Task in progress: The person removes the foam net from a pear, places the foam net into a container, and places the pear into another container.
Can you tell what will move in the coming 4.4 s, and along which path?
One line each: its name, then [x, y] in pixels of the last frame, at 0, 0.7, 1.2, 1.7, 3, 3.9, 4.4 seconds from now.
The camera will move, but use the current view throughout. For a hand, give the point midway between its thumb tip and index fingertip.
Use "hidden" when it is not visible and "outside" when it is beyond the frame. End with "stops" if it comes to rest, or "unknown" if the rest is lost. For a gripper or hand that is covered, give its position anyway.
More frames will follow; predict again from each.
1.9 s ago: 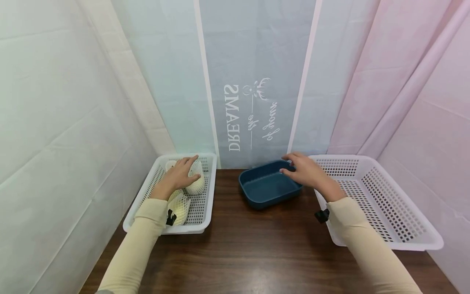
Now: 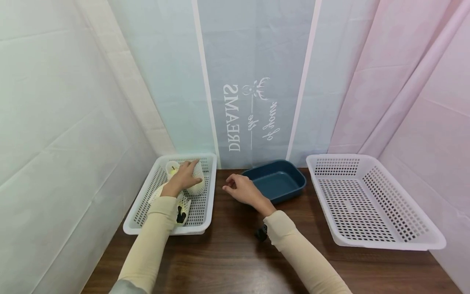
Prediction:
yellow pear: [195, 182] [195, 182] [197, 182] [197, 181] [197, 181] [199, 176] [201, 171]
white foam net sleeve: [196, 179] [196, 179] [198, 181] [199, 181] [199, 181] [201, 176] [203, 171]
left hand: [202, 169] [204, 175] [204, 177] [203, 179] [203, 179] [205, 174] [207, 171]
right hand: [227, 187] [217, 193] [213, 197] stops

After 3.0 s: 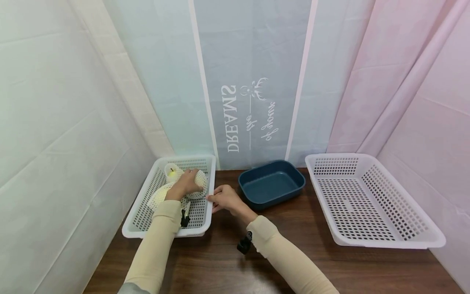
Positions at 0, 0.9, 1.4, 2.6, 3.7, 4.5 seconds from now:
yellow pear: [196, 182] [198, 178] [200, 173] [208, 168] [218, 166] [226, 167]
white foam net sleeve: [198, 182] [200, 178] [202, 173] [208, 168] [219, 166] [226, 166]
left hand: [202, 180] [204, 175] [206, 172] [213, 166] [223, 165] [233, 164]
right hand: [211, 199] [211, 198] [211, 198] [218, 189] [225, 172] [232, 173]

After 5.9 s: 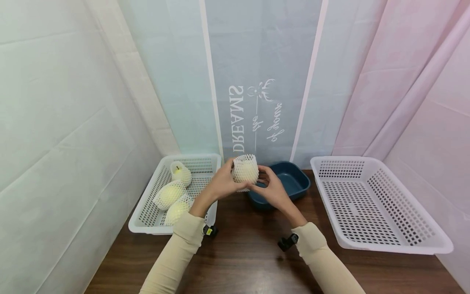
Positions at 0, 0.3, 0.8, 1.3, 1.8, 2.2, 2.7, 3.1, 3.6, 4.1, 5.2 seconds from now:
yellow pear: [246, 171] [250, 174] [254, 181] [258, 190] [261, 201] [261, 210] [261, 218] [261, 221] stops
white foam net sleeve: [246, 170] [250, 172] [254, 179] [258, 188] [260, 199] [261, 207] [261, 217] [261, 220] [262, 222] [261, 223] [260, 226]
left hand: [248, 171] [253, 175] [258, 180] [262, 191] [264, 201] [264, 212] [265, 221] [265, 222] stops
right hand: [254, 176] [258, 177] [263, 183] [268, 193] [270, 205] [270, 213] [269, 223] [270, 226] [270, 226] [270, 214] [266, 220]

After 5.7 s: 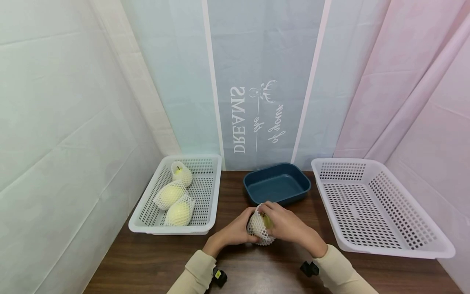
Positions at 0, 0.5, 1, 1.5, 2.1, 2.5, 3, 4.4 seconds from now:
yellow pear: [261, 225] [262, 226] [262, 225] [262, 224] [262, 220] [263, 217] [264, 212] [267, 202]
right hand: [267, 226] [268, 225] [268, 226] [267, 224] [264, 220] [264, 217] [264, 214] [267, 202]

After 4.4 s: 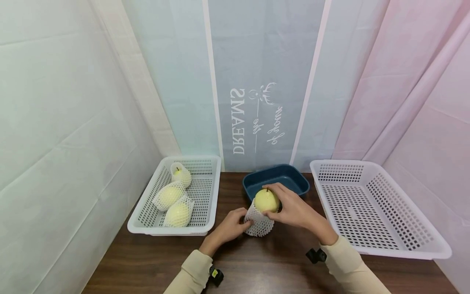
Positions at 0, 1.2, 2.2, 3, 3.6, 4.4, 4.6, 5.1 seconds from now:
yellow pear: [267, 203] [276, 189] [288, 179] [298, 173] [307, 169] [316, 167] [319, 168] [325, 168]
white foam net sleeve: [258, 220] [259, 215] [260, 205] [265, 193] [268, 187] [271, 180] [272, 179] [275, 177]
left hand: [258, 221] [258, 218] [258, 210] [264, 201] [267, 192] [270, 186] [271, 184] [274, 183]
right hand: [266, 202] [276, 189] [288, 179] [300, 173] [309, 168] [320, 166] [323, 166] [331, 166]

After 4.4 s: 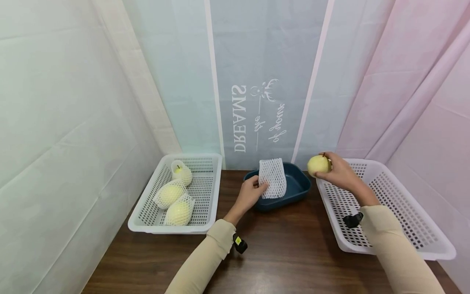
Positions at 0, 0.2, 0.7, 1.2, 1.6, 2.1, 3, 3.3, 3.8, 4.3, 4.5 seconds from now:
yellow pear: [319, 166] [321, 167] [328, 167] [331, 168] [329, 171] [328, 174] [329, 178] [328, 180] stops
white foam net sleeve: [272, 178] [274, 177] [276, 176] [279, 173] [280, 173] [283, 173] [285, 179] [286, 182] stops
left hand: [272, 185] [273, 183] [276, 182] [279, 178] [280, 178] [283, 178] [285, 188] stops
right hand: [322, 164] [326, 164] [333, 164] [336, 168] [335, 170] [334, 174] [333, 180] stops

